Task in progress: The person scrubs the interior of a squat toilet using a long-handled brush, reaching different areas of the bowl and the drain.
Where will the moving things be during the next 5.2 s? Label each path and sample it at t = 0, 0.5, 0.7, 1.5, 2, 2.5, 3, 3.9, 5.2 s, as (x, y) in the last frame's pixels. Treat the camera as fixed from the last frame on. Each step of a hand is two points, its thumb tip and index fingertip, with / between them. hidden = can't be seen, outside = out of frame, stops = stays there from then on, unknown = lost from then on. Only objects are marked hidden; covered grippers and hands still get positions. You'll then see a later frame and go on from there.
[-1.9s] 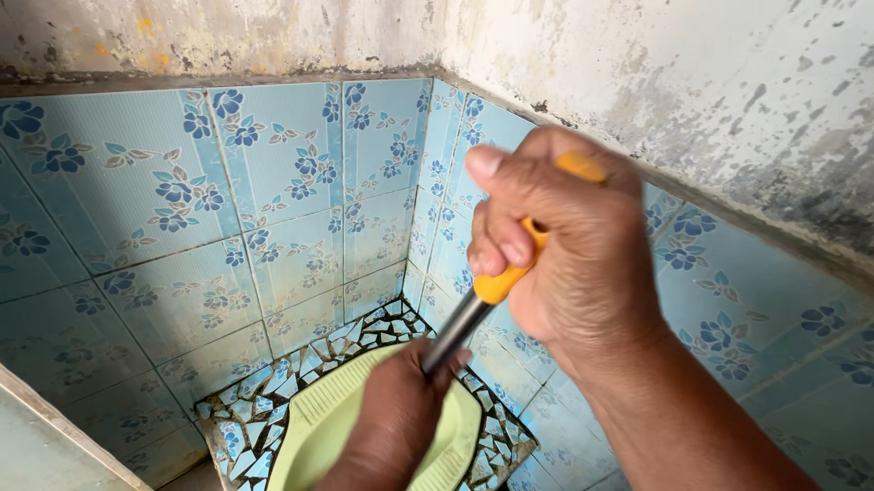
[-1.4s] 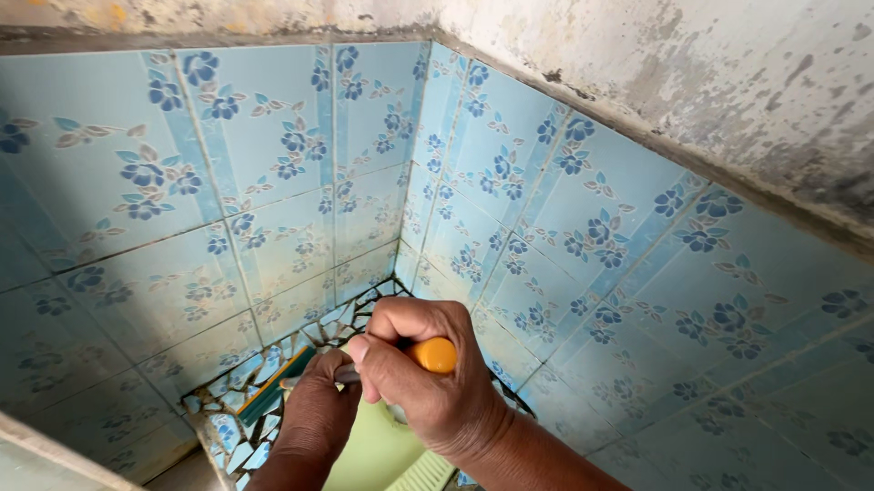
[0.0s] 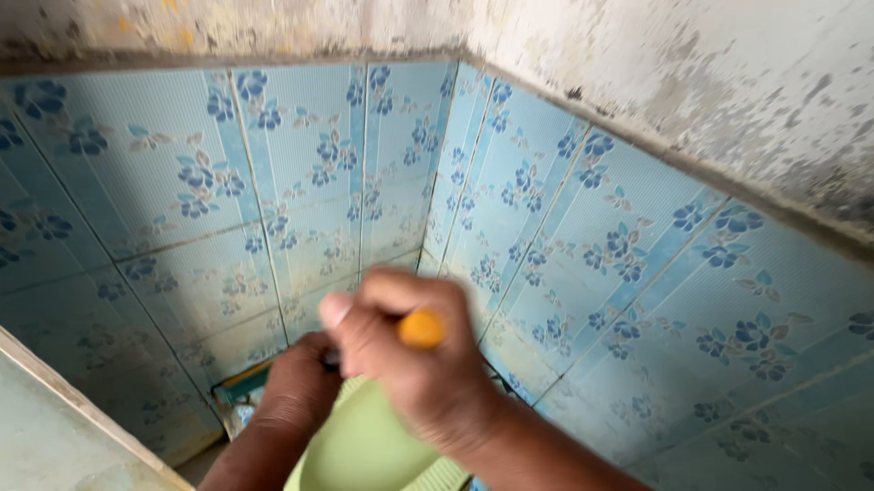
long-handled scrub brush with orange grip: (332, 357) (295, 462) (305, 475) (383, 324) (346, 330) (381, 386) (416, 402) (336, 363) (321, 347)
left hand: (353, 357)/(347, 352) (375, 419)/(363, 419) (393, 436)/(378, 440) (419, 316)/(390, 332) (371, 332)/(359, 329) (387, 393)/(379, 382) (413, 411)/(413, 408) (359, 369)/(354, 360) (356, 340)/(344, 336)
right hand: (332, 313)/(365, 359) (272, 443)/(345, 464) (283, 454)/(362, 478) (556, 23)/(541, 127) (408, 206)/(415, 267) (436, 342)/(449, 381) (454, 203)/(476, 287) (377, 232)/(337, 291) (341, 246)/(352, 318)

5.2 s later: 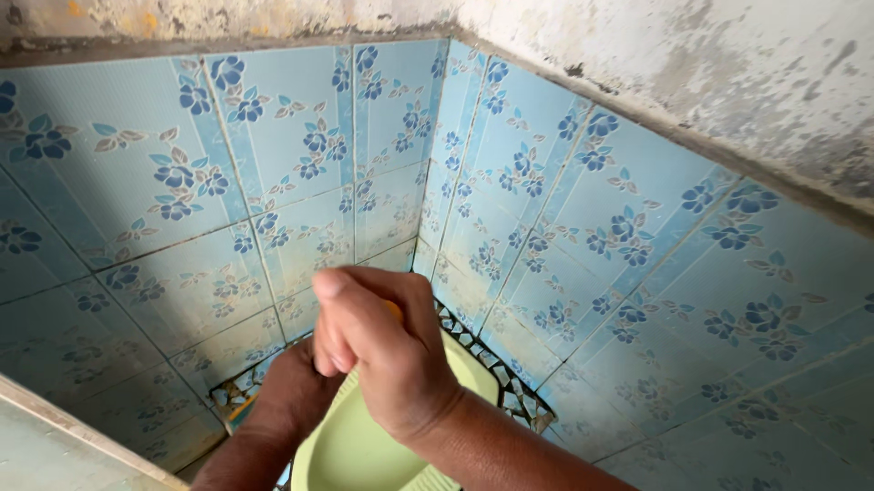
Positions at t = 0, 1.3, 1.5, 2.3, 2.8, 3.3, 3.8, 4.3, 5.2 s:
long-handled scrub brush with orange grip: (317, 366) (366, 400) (331, 362) (344, 373) (372, 409) (359, 352) (335, 338) (352, 373) (367, 365)
left hand: (355, 350)/(342, 346) (394, 404)/(374, 425) (364, 367)/(355, 363) (368, 382)/(360, 374) (388, 411)/(379, 400) (382, 359)/(371, 361) (364, 348)/(356, 343) (370, 382)/(359, 381) (388, 378)/(368, 391)
right hand: (330, 266)/(348, 344) (418, 229)/(428, 331) (391, 227)/(369, 334) (385, 292)/(397, 359) (427, 306)/(450, 394) (396, 228)/(405, 314) (357, 245)/(371, 311) (385, 284)/(406, 350) (411, 225)/(430, 312)

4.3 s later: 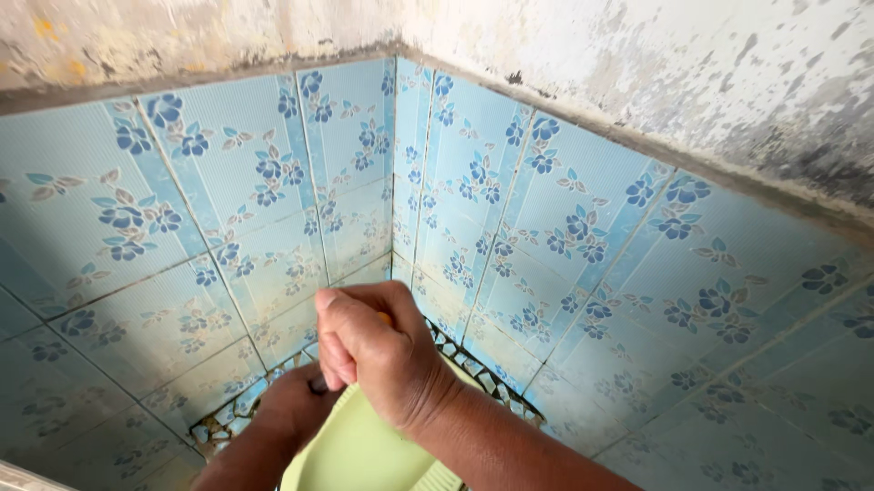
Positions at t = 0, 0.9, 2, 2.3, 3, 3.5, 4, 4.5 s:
long-handled scrub brush with orange grip: (320, 385) (328, 378) (310, 421) (343, 451) (288, 384) (298, 360) (308, 420) (360, 451)
left hand: (349, 389)/(338, 389) (362, 385)/(345, 399) (350, 418)/(339, 416) (378, 438)/(363, 439) (327, 377)/(320, 366) (334, 368)/(328, 369) (343, 421)/(339, 415) (391, 456)/(373, 465)
right hand: (326, 298)/(354, 361) (333, 240)/(360, 325) (311, 383)/(325, 436) (349, 407)/(384, 483) (277, 283)/(295, 367) (290, 248)/(311, 319) (310, 350)/(346, 420) (375, 289)/(413, 373)

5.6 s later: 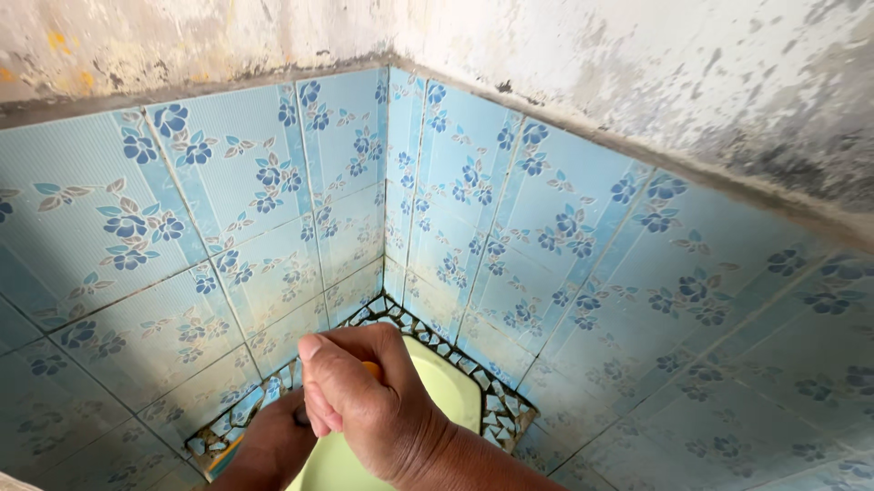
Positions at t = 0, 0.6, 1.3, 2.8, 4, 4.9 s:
long-handled scrub brush with orange grip: (305, 415) (374, 409) (304, 349) (342, 350) (360, 393) (320, 355)
left hand: (326, 417)/(326, 409) (399, 412)/(371, 436) (338, 347)/(329, 341) (371, 359)/(358, 358) (376, 394)/(367, 395) (344, 351)/(333, 347)
right hand: (309, 343)/(343, 410) (387, 260)/(425, 326) (297, 269)/(325, 321) (385, 207)/(381, 307) (382, 302)/(414, 364) (331, 312)/(318, 317)

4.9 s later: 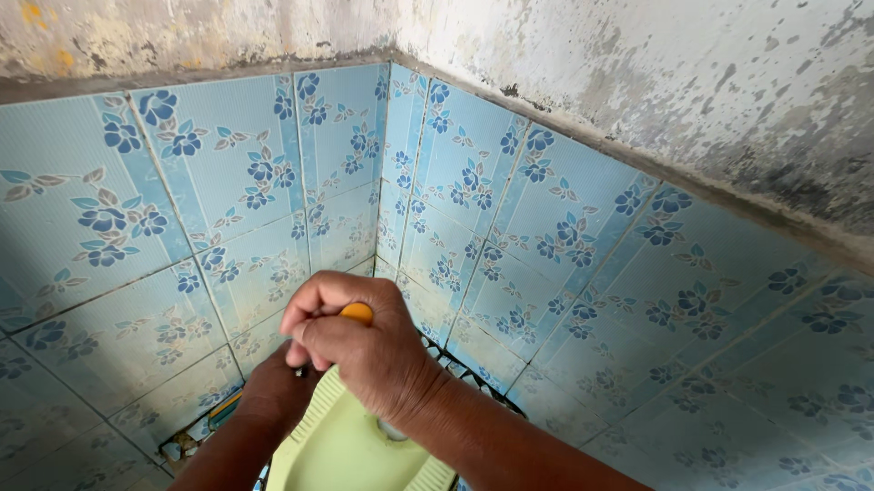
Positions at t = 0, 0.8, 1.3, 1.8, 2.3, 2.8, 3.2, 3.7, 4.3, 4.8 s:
long-handled scrub brush with orange grip: (300, 368) (348, 402) (387, 403) (277, 407) (315, 419) (368, 433) (328, 358) (290, 371) (350, 399) (370, 397)
left hand: (327, 361)/(315, 357) (363, 407)/(346, 411) (405, 419)/(377, 431) (300, 407)/(293, 405) (340, 420)/(322, 425) (395, 441)/(363, 465) (362, 360)/(344, 371) (333, 362)/(323, 366) (375, 392)/(367, 398) (398, 396)/(369, 421)
right hand: (311, 328)/(297, 333) (394, 360)/(373, 378) (394, 315)/(391, 302) (294, 395)/(279, 397) (342, 374)/(320, 384) (369, 330)/(358, 335) (353, 235)/(339, 311) (289, 296)/(315, 348) (369, 317)/(410, 366) (375, 252)/(395, 285)

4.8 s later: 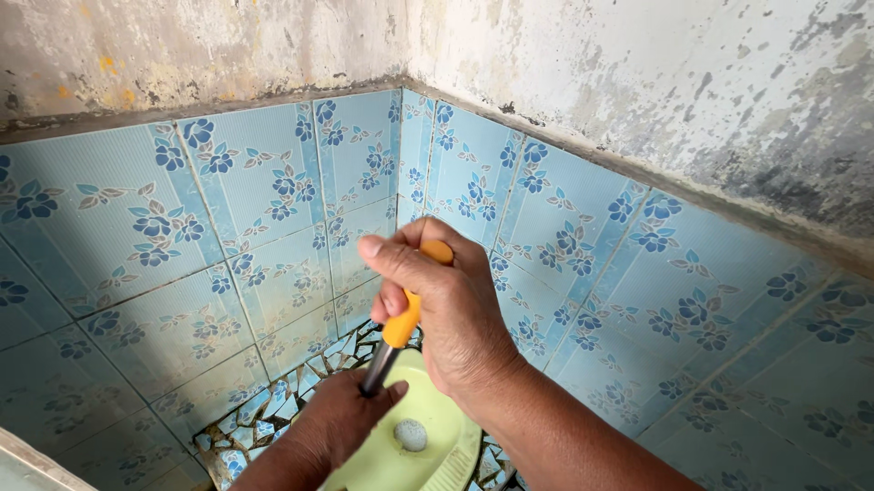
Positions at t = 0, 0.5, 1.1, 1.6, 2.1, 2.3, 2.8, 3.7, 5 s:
long-handled scrub brush with orange grip: (373, 381) (286, 382) (326, 404) (416, 418) (362, 354) (309, 359) (297, 380) (398, 416) (327, 404)
left hand: (405, 389)/(378, 412) (310, 393)/(305, 392) (353, 416)/(341, 423) (442, 431)/(418, 454) (395, 360)/(388, 372) (353, 355)/(351, 359) (344, 380)/(344, 385) (432, 420)/(407, 450) (357, 410)/(340, 420)
right hand: (372, 242)/(389, 272) (275, 338)/(306, 367) (332, 340)/(370, 370) (416, 297)/(464, 322) (319, 258)/(369, 306) (271, 322)/(315, 351) (276, 344)/(315, 372) (347, 293)/(396, 314) (312, 342)/(327, 374)

